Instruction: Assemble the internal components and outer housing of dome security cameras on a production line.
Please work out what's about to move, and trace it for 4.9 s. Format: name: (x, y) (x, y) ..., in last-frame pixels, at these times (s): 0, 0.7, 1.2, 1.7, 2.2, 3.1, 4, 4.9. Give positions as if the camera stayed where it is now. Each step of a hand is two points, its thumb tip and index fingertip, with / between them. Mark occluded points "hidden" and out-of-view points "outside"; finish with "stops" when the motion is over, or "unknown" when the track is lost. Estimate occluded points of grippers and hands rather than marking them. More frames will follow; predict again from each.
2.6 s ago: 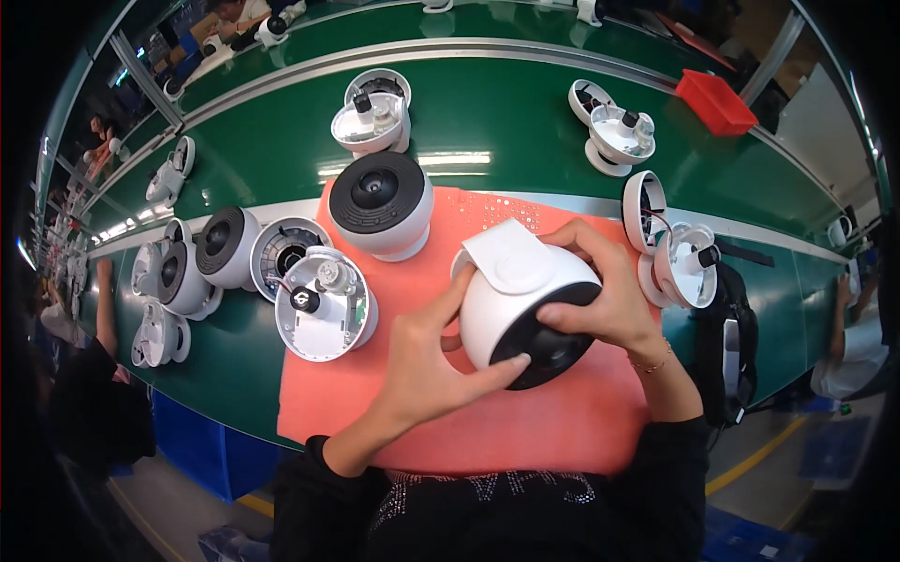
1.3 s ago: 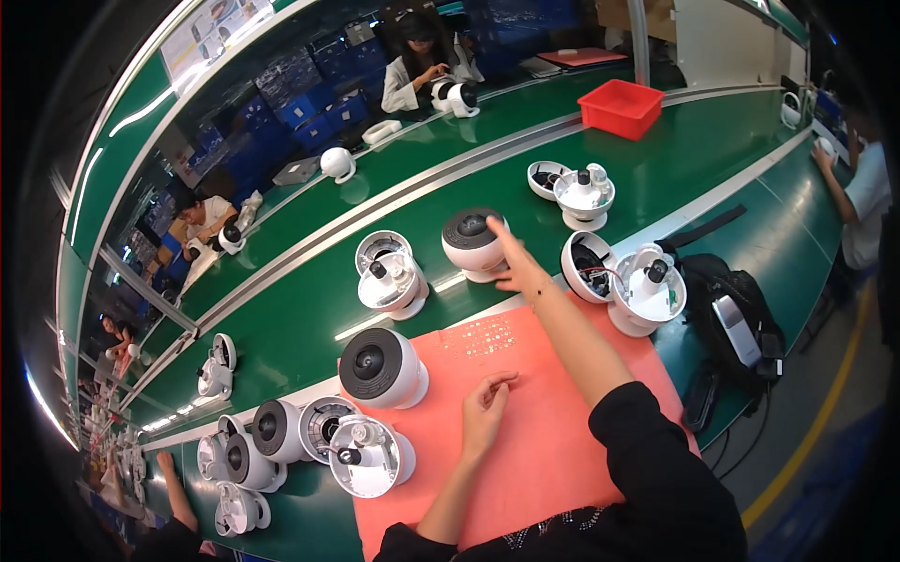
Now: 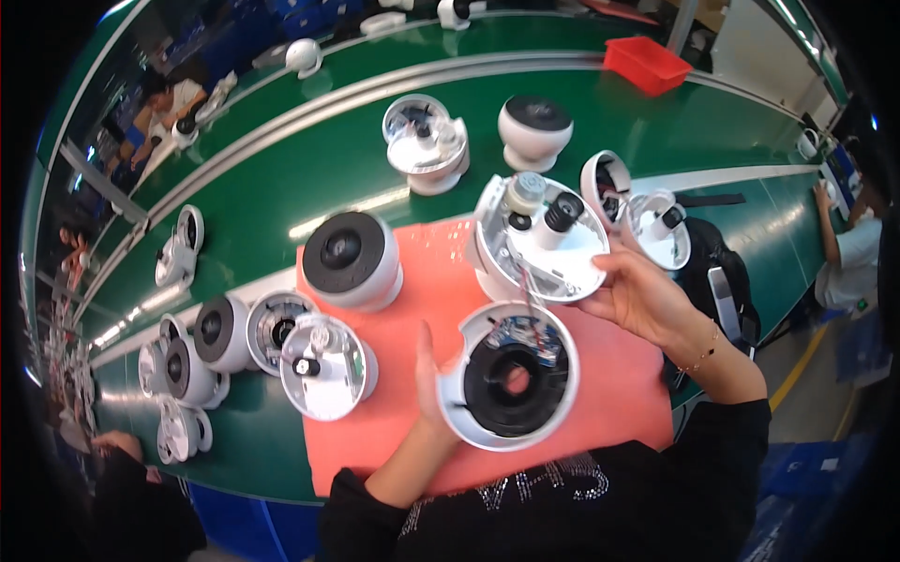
white dome camera with wired black-faced cover: (529, 288) (527, 378) (544, 363) (538, 340) (534, 338) (521, 337) (508, 304) (475, 131)
left hand: (416, 321)/(505, 309) (448, 416)/(495, 385) (493, 413)/(513, 366) (497, 379)/(476, 376) (511, 365)/(462, 380) (509, 365)/(457, 382) (523, 360)/(446, 272) (440, 203)/(441, 188)
right hand: (599, 253)/(574, 237) (541, 499)/(505, 490) (587, 381)/(545, 321) (560, 313)/(538, 281) (551, 309)/(570, 299) (548, 362)/(512, 328) (525, 317)/(529, 250) (473, 146)/(498, 145)

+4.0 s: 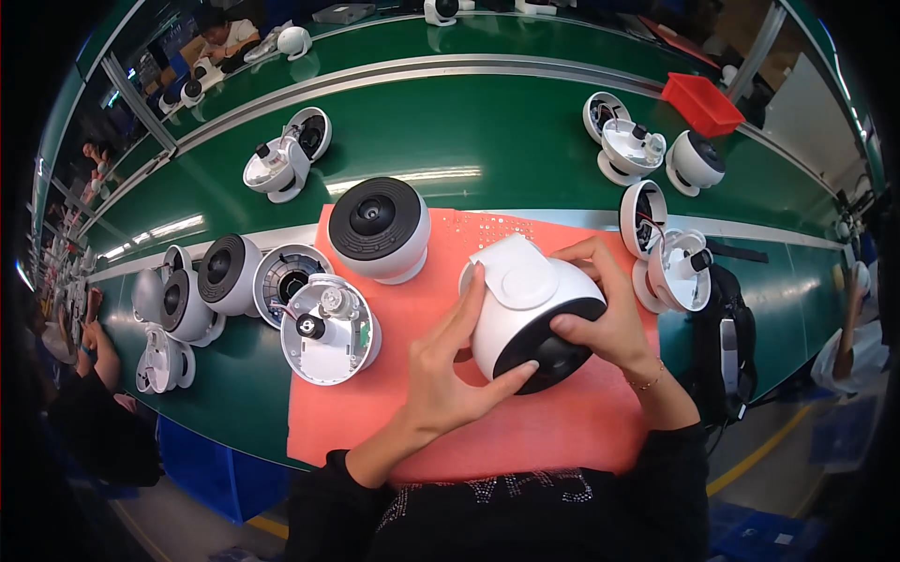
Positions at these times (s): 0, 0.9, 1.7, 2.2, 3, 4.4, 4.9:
white dome camera with wired black-faced cover: (532, 312) (513, 133) (697, 164) stops
white dome camera with wired black-faced cover: (627, 143) (627, 143) (667, 154) (691, 120) (541, 333) (543, 370) (545, 396)
left hand: (530, 369)/(476, 265) (480, 193)/(483, 177) (540, 283)/(548, 286) (542, 279)/(551, 281) (415, 314)/(493, 316) (503, 378)/(495, 324) (502, 431)/(475, 401)
right hand: (543, 328)/(560, 261) (526, 145)/(547, 148) (684, 156)/(694, 180) (701, 133)/(702, 131) (623, 345)/(611, 300) (586, 391)/(584, 345) (582, 414)/(584, 368)

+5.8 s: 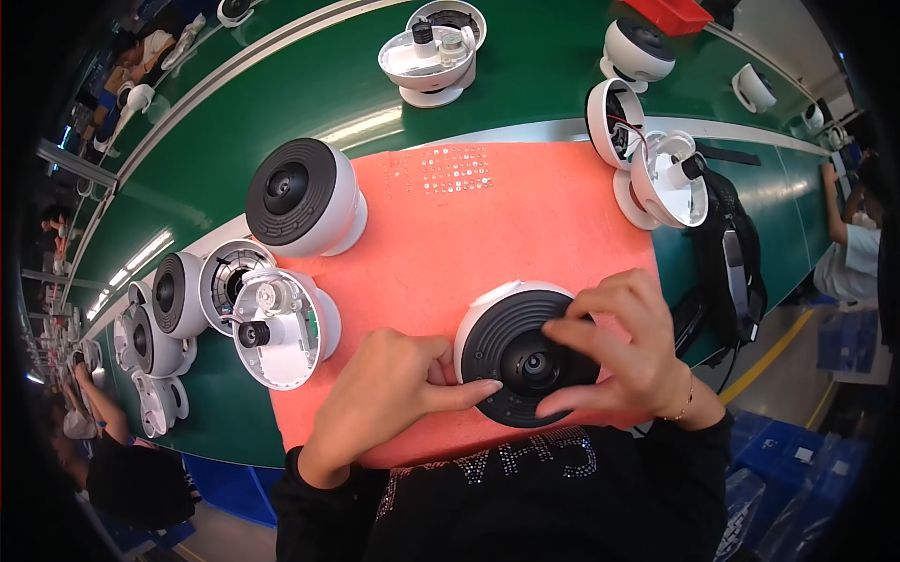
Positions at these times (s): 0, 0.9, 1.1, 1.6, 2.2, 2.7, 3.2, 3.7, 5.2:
white dome camera with wired black-faced cover: (529, 354) (531, 324) (513, 307) hidden (458, 29) (448, 27) stops
white dome camera with wired black-faced cover: (430, 56) (430, 56) (430, 56) (430, 56) (430, 56) (570, 11) (509, 53) (487, 353) (525, 344)
left hand: (491, 389)/(443, 383) (520, 396)/(481, 273) (505, 354)/(458, 238) (382, 274)/(356, 181) (487, 240)/(496, 220) (482, 234)/(498, 229) (333, 249)/(442, 207) (365, 371)/(437, 331) (472, 433)/(456, 344)
right hand: (553, 396)/(561, 324) (535, 378)/(567, 263) (508, 322)/(547, 203) (512, 336)/(532, 80) (411, 64)/(453, 73) (558, 43)/(587, 48) (624, 99)/(584, 68) (590, 287)/(557, 235) (546, 455)/(542, 360)

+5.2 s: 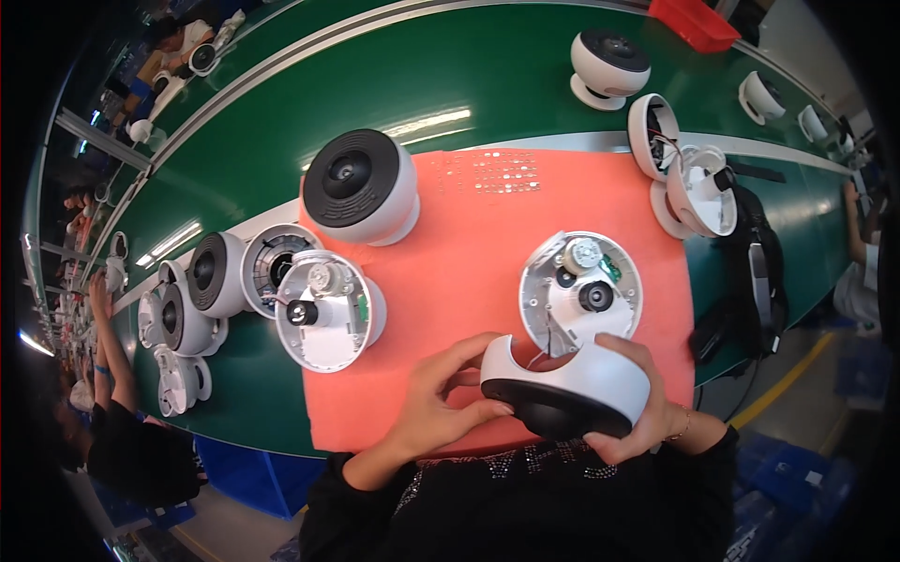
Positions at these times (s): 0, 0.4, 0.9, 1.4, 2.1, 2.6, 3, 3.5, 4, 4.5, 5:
white dome camera with wired black-faced cover: (574, 330) (579, 323) (575, 326) (580, 325) (579, 327) (593, 320) (606, 297) (601, 303) (599, 301) (601, 285) (595, 283)
left hand: (515, 420)/(504, 332) (535, 412)/(519, 344) (511, 410)/(520, 368) (524, 416)/(519, 368) (537, 433)/(516, 388) (541, 388)/(530, 360) (546, 301)/(546, 326) (556, 342)/(534, 322) (571, 366)/(538, 342) (547, 323)/(503, 335) (546, 323)/(496, 335)
right hand: (583, 444)/(589, 346) (598, 415)/(612, 335) (590, 441)/(607, 372) (612, 430)/(621, 360) (601, 430)/(619, 346) (633, 366)/(620, 300) (654, 275)/(615, 270) (625, 377)/(639, 245) (645, 357)/(635, 277) (610, 259)/(639, 260) (606, 337)/(584, 284)

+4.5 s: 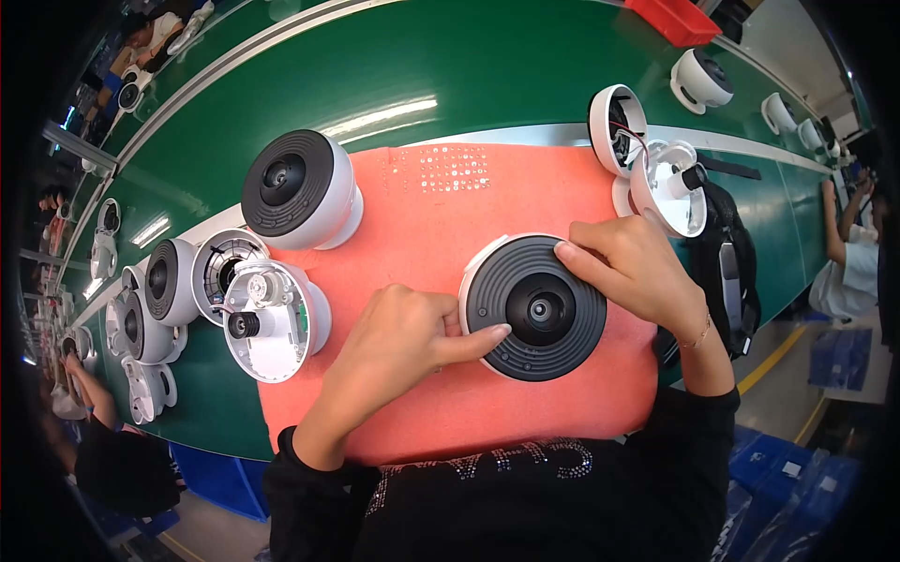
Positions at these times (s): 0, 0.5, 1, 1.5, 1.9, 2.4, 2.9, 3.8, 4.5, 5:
white dome camera with wired black-faced cover: (534, 306) (527, 306) (532, 286) (441, 187) (340, 153) (461, 77) (438, 69) (551, 68) stops
white dome camera with wired black-faced cover: (657, 173) (657, 173) (657, 173) (657, 173) (657, 173) (657, 173) (660, 172) (509, 303) (533, 331) (564, 308)
left hand: (489, 334)/(444, 345) (488, 333)/(437, 345) (521, 362)/(474, 241) (369, 285)/(361, 182) (275, 225)/(320, 147) (397, 85)/(435, 88) (425, 63)/(420, 84) (360, 312)/(425, 298) (483, 417)/(452, 302) (511, 410)/(520, 354)
right hand: (559, 265)/(593, 264) (551, 351)/(524, 297) (544, 341)/(572, 230) (483, 344)/(529, 104) (373, 291)/(430, 74) (494, 135)/(514, 99) (663, 217)/(637, 208) (583, 320)/(574, 275) (512, 445)/(517, 382) (579, 446)/(614, 359)

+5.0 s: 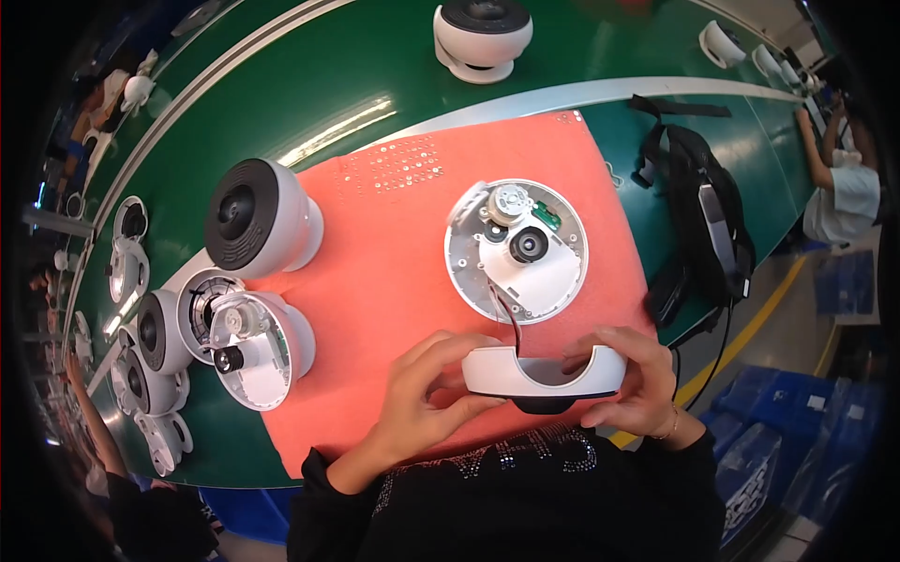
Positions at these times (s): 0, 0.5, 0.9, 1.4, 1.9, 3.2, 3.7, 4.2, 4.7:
white dome camera with wired black-faced cover: (525, 289) (522, 293) (525, 288) (535, 278) (533, 279) (532, 288) (539, 283) (523, 258) (508, 266)
left hand: (498, 401)/(494, 343) (483, 390)/(481, 365) (477, 381)/(478, 382) (499, 390)/(485, 365) (501, 394)/(476, 351) (509, 405)/(505, 351) (472, 334)/(459, 279) (475, 316)/(481, 290) (491, 316)/(443, 295)
right hand: (573, 427)/(593, 332) (560, 406)/(565, 375) (563, 408)/(570, 416) (576, 393)/(583, 355) (572, 383)/(577, 299) (577, 392)/(592, 344) (609, 352)/(604, 220) (598, 275)/(568, 185) (576, 294)/(543, 198)

